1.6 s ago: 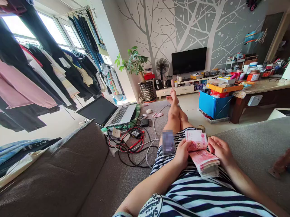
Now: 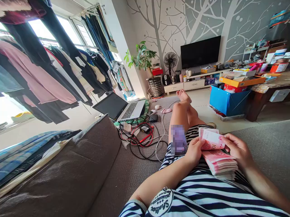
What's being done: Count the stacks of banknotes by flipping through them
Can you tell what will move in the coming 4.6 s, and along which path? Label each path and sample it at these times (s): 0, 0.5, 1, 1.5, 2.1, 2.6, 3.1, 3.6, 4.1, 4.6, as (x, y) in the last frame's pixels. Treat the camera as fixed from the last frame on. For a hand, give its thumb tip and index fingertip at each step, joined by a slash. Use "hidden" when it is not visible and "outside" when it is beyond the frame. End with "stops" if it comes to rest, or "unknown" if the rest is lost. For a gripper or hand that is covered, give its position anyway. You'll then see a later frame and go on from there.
left hand: (208, 140)/(208, 141) (207, 140)/(208, 141) (207, 139)/(208, 140) (203, 137)/(205, 142) (203, 138)/(205, 141) (205, 139)/(207, 141) (205, 139)/(206, 141) (205, 138)/(205, 141) (201, 137)/(203, 140) (200, 137)/(204, 140)

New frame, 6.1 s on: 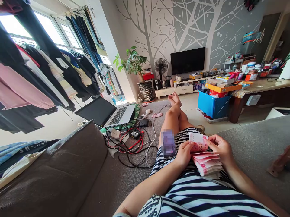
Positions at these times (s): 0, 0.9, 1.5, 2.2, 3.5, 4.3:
thick stack of pink banknotes: (203, 155) (204, 155) (203, 155) (203, 156) (196, 138) (196, 139)
left hand: (196, 142)/(200, 146) (196, 142)/(198, 147) (196, 142)/(198, 147) (194, 140)/(194, 148) (186, 133)/(195, 133) (198, 139)/(196, 129)
right hand: (204, 139)/(207, 142) (205, 138)/(206, 140) (206, 138)/(205, 140) (205, 138)/(204, 140) (200, 136)/(196, 136) (196, 132)/(193, 130)

